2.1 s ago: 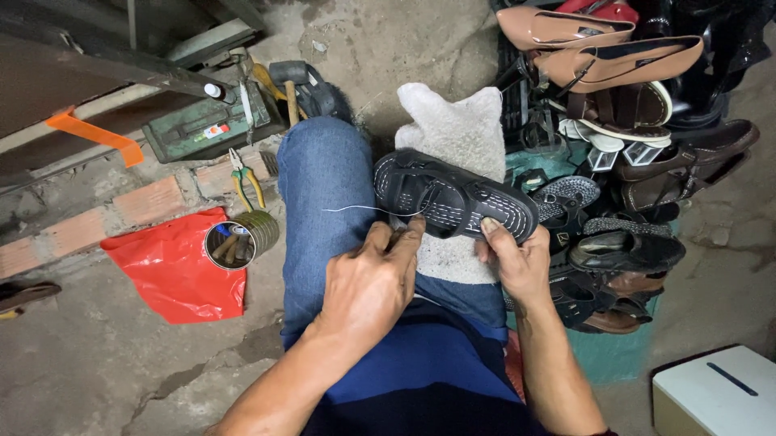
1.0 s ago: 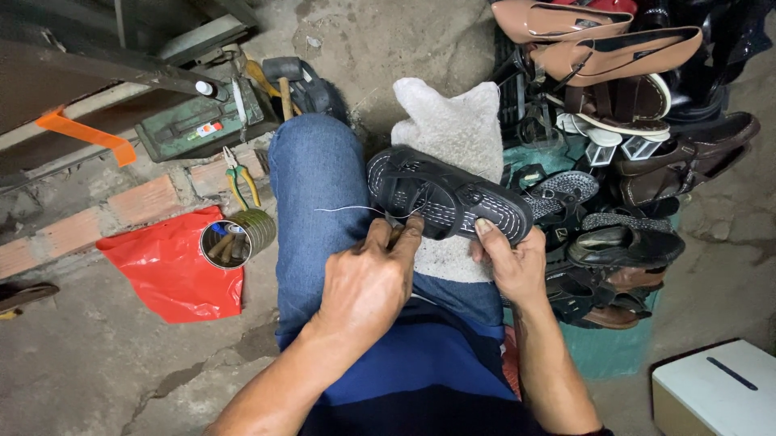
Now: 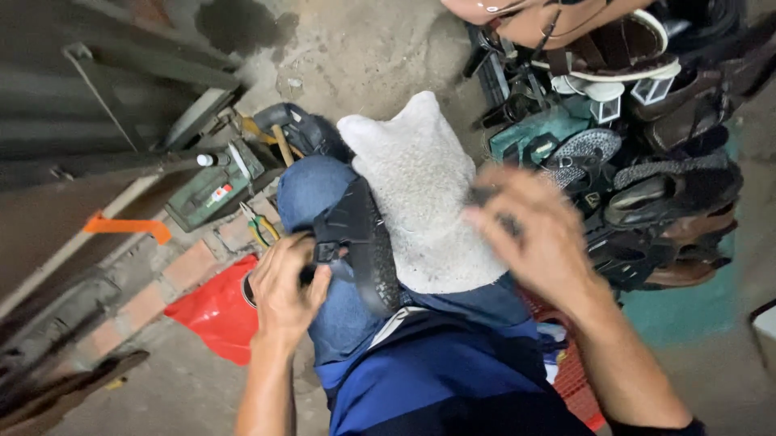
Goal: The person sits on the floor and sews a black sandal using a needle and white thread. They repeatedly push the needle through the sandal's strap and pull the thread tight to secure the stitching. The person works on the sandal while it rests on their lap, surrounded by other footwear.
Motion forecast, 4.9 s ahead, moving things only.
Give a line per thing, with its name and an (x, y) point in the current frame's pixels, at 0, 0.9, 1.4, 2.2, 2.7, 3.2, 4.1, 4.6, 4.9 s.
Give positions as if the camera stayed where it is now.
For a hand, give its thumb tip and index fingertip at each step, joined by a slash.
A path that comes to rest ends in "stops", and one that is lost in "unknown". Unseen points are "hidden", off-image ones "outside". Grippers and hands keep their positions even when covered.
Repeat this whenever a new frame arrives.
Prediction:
black sandal with white stitching: (364, 246) (370, 246) (363, 254) (366, 247) (398, 229) (387, 238) (409, 226) (379, 247) (372, 251)
sewing awl with dark handle: (310, 269) (291, 283) (282, 289) (318, 306) (337, 296) (358, 291) (361, 271) (316, 323) (282, 342)
white thread: (410, 219) (391, 224) (388, 232) (347, 281) (353, 250) (353, 256) (339, 231) (351, 282) (326, 291)
left hand: (332, 259)/(321, 246) (354, 252)/(335, 194) (325, 289)/(277, 273) (337, 294)/(338, 298) (361, 275)/(363, 276) (373, 281)/(377, 284) (379, 260)/(382, 257) (338, 310)/(321, 341) (307, 320)/(296, 357)
right hand: (468, 229)/(477, 224) (403, 230)/(389, 219) (406, 237)/(387, 220) (384, 294)/(388, 217) (439, 238)/(410, 192) (412, 264)/(394, 212) (436, 246)/(455, 251) (509, 201)/(531, 214) (432, 241)/(431, 212)

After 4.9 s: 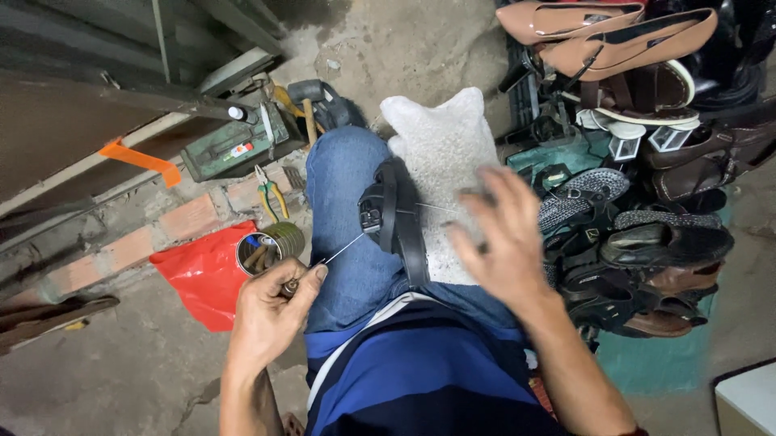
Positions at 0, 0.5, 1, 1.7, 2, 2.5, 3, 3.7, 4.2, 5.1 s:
black sandal with white stitching: (398, 218) (402, 214) (450, 199) (452, 196) (454, 195) (449, 196) (427, 201) (414, 266) (384, 350) (374, 247)
sewing awl with dark handle: (293, 286) (308, 290) (393, 298) (401, 239) (406, 233) (400, 221) hidden hidden hidden hidden
white thread: (346, 247) (354, 247) (405, 262) (383, 216) (427, 202) (425, 197) hidden hidden hidden hidden
left hand: (323, 271)/(304, 304) (340, 276)/(316, 306) (411, 284)/(389, 303) (408, 258)/(431, 220) (410, 253)/(431, 215) (407, 244)/(428, 220) (390, 221)/(396, 233) (368, 281)/(378, 273) (344, 365)/(344, 369) (341, 253)/(336, 267)
right hand: (456, 222)/(462, 193) (450, 262)/(443, 218) (507, 212)/(508, 245) (534, 213)/(518, 239) (533, 215)/(515, 241) (521, 212)/(508, 245) (437, 234)/(449, 205) (422, 316)/(442, 275) (503, 351)/(520, 301) (409, 247)/(398, 243)

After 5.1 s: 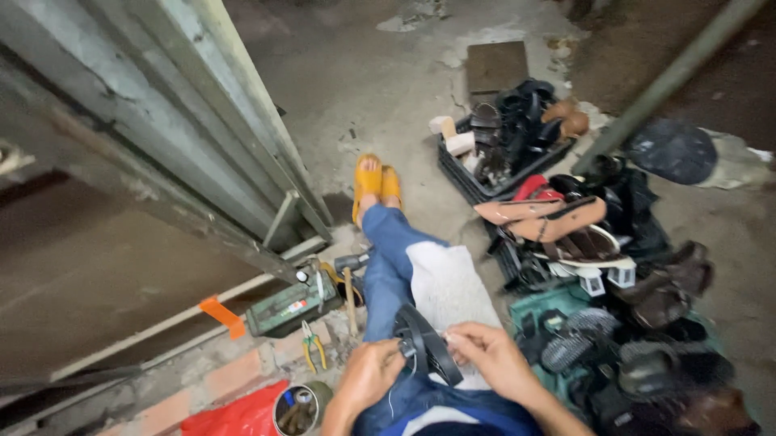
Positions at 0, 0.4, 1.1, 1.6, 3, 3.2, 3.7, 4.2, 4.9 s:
black sandal with white stitching: (424, 345) (426, 324) (425, 307) (427, 311) (439, 305) (459, 302) (456, 308) (459, 305) (426, 317)
sewing awl with dark handle: hidden hidden hidden hidden (405, 332) (416, 324) (441, 335) (428, 325) (390, 347)
white thread: hidden hidden hidden (443, 300) (420, 344) (438, 305) (449, 317) (441, 312) (413, 338)
left hand: (398, 357)/(394, 369) (407, 330)/(405, 336) (405, 328)/(400, 302) (407, 328)/(408, 284) (417, 324)/(417, 317) (428, 316)/(430, 312) (452, 327)/(453, 331) (440, 314)/(435, 324) (408, 348)/(406, 353)
right hand: (452, 338)/(443, 339) (450, 317)/(439, 320) (451, 296)/(451, 304) (448, 309)/(443, 301) (446, 329)/(450, 295) (472, 309)/(472, 300) (470, 314)/(480, 319) (477, 318)/(487, 329) (501, 334)/(511, 341)

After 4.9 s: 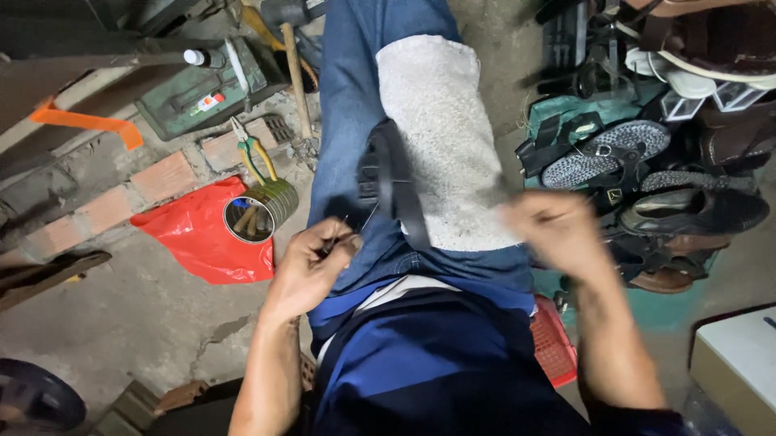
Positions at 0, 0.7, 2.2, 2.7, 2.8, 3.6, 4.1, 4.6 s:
black sandal with white stitching: (392, 184) (395, 179) (464, 157) (463, 157) (462, 156) (435, 174) (411, 185) (413, 187)
sewing awl with dark handle: (330, 242) (358, 210) (415, 197) (412, 193) (412, 192) (382, 212) hidden hidden
white thread: (369, 218) (410, 175) (416, 182) (435, 167) (436, 166) (442, 170) (445, 172) (430, 185)
left hand: (358, 241)/(353, 253) (372, 204)/(375, 207) (426, 219)/(445, 192) (424, 207)/(444, 185) (424, 207)/(444, 184) (393, 209)/(398, 217) (381, 201)/(368, 205) (390, 199)/(380, 202)
right hand: (502, 214)/(515, 226) (442, 195)/(443, 210) (524, 163)/(511, 194) (525, 162)/(512, 191) (524, 161)/(511, 191) (446, 211)/(458, 189) (455, 185)/(463, 159) (460, 196)/(441, 175)

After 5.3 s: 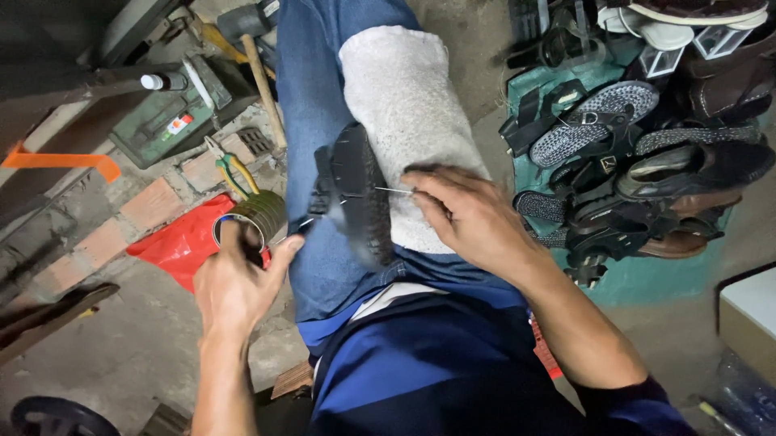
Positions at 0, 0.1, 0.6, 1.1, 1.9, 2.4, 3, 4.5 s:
black sandal with white stitching: (355, 194) (365, 189) (380, 185) (422, 161) (420, 169) (407, 178) (371, 190) (413, 158)
sewing awl with dark handle: (257, 242) (268, 254) (341, 225) (361, 210) (389, 189) (342, 225) (336, 272) (419, 260)
white thread: (390, 189) (356, 203) (381, 199) (409, 171) (411, 177) (379, 204) (428, 202) (382, 175)
left hand: (309, 242)/(261, 244) (318, 253)/(276, 254) (360, 212)/(358, 190) (388, 182)/(393, 180) (390, 195)/(383, 187) (368, 224)/(376, 219) (366, 266)/(372, 274) (422, 259)/(422, 265)
right hand: (419, 194)/(408, 190) (428, 200)/(412, 199) (397, 244)/(403, 170) (468, 183)/(458, 189) (460, 194)/(453, 198) (436, 223)/(435, 192) (459, 234)/(437, 188) (470, 177)/(464, 200)

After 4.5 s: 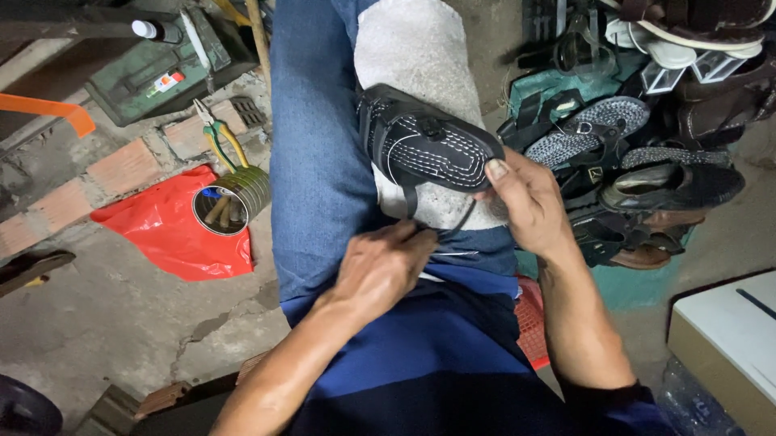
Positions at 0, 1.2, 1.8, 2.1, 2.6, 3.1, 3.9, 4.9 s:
black sandal with white stitching: (430, 143) (434, 134) (431, 133) (417, 150) (385, 162) (379, 166) (365, 172) (380, 170)
sewing awl with dark handle: (424, 247) (381, 179) (375, 172) hidden hidden hidden (295, 201) (360, 236)
white thread: (394, 157) (397, 148) (396, 145) (402, 148) (413, 155) (416, 162) (372, 169) (378, 187)
left hand: (428, 246)/(426, 253) (393, 194)/(410, 169) (385, 184)/(407, 161) (361, 192)/(380, 184) (362, 179)/(345, 196) (361, 183)/(361, 177) (340, 209)/(283, 195) (383, 227)/(383, 221)
right hand: (488, 167)/(476, 190) (464, 165)/(461, 177) (460, 164)/(458, 177) (435, 190)/(445, 189) (475, 178)/(472, 169) (454, 201)/(443, 200) (426, 176)/(418, 155) (411, 233)/(416, 174)

